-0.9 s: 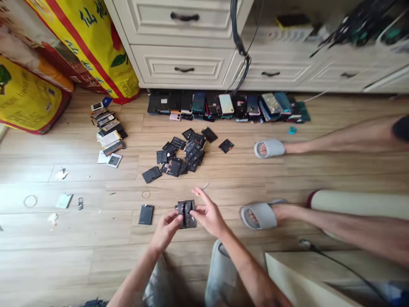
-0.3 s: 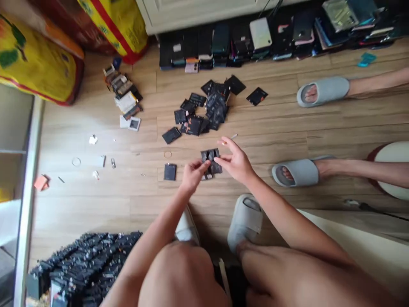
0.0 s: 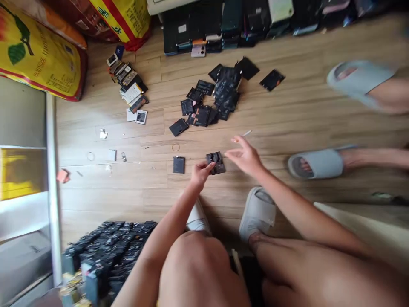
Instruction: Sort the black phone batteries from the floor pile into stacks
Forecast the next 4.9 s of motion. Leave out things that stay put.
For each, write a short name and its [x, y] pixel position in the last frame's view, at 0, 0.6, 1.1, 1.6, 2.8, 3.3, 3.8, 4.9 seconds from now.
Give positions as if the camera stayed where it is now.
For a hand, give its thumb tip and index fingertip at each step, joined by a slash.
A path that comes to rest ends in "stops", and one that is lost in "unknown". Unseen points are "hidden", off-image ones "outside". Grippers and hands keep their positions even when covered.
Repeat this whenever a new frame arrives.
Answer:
black battery with orange tab: [272, 80] [272, 80] [272, 80] [272, 80] [274, 73] [264, 87] [244, 127] [182, 165]
left hand: [217, 159]/[213, 166] [212, 162]/[206, 171] [210, 164]/[208, 169] [209, 165]/[207, 161] unknown
right hand: [223, 152]/[231, 133] [237, 145]/[243, 135] [237, 146]/[240, 137] [234, 150]/[235, 141] [269, 80]/[289, 53] [260, 89]/[277, 57] [240, 125]/[257, 100] [239, 140]/[249, 127]

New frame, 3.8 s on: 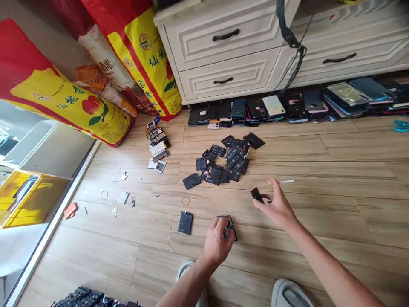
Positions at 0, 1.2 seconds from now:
black battery with orange tab: [257, 196] [189, 225]
left hand: [229, 231]/[230, 223] [186, 227]/[186, 225]
right hand: [252, 197]/[266, 176] [252, 212]/[262, 199]

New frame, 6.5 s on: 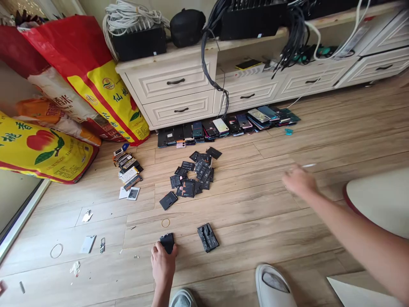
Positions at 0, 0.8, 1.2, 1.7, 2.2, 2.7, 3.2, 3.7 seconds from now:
black phone battery: [168, 200] [169, 200] [170, 199] [172, 199] [167, 199] [164, 199] [207, 200] [215, 203]
left hand: [172, 244]/[165, 246] [169, 207]/[165, 197] [171, 204]/[167, 196] [173, 205]/[166, 200] [170, 205]/[161, 202] [171, 203]/[162, 197] [206, 193]/[208, 195] [209, 197]/[213, 197]

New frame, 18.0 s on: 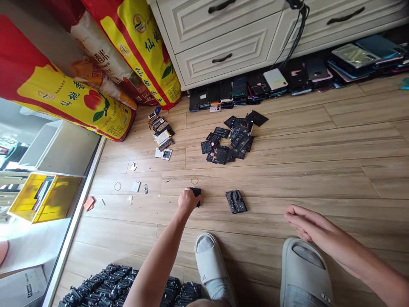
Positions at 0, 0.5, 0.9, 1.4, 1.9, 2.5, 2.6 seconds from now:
left hand: [199, 196]/[192, 193] [202, 194]/[193, 192] [201, 193]/[193, 193] [201, 192]/[193, 192] [198, 188]/[187, 188] stops
right hand: [283, 212]/[291, 225] [272, 211]/[276, 221] [257, 220]/[260, 224] [268, 177]/[269, 183] [242, 139]/[249, 140] [247, 138]/[250, 143] [248, 138]/[251, 142]

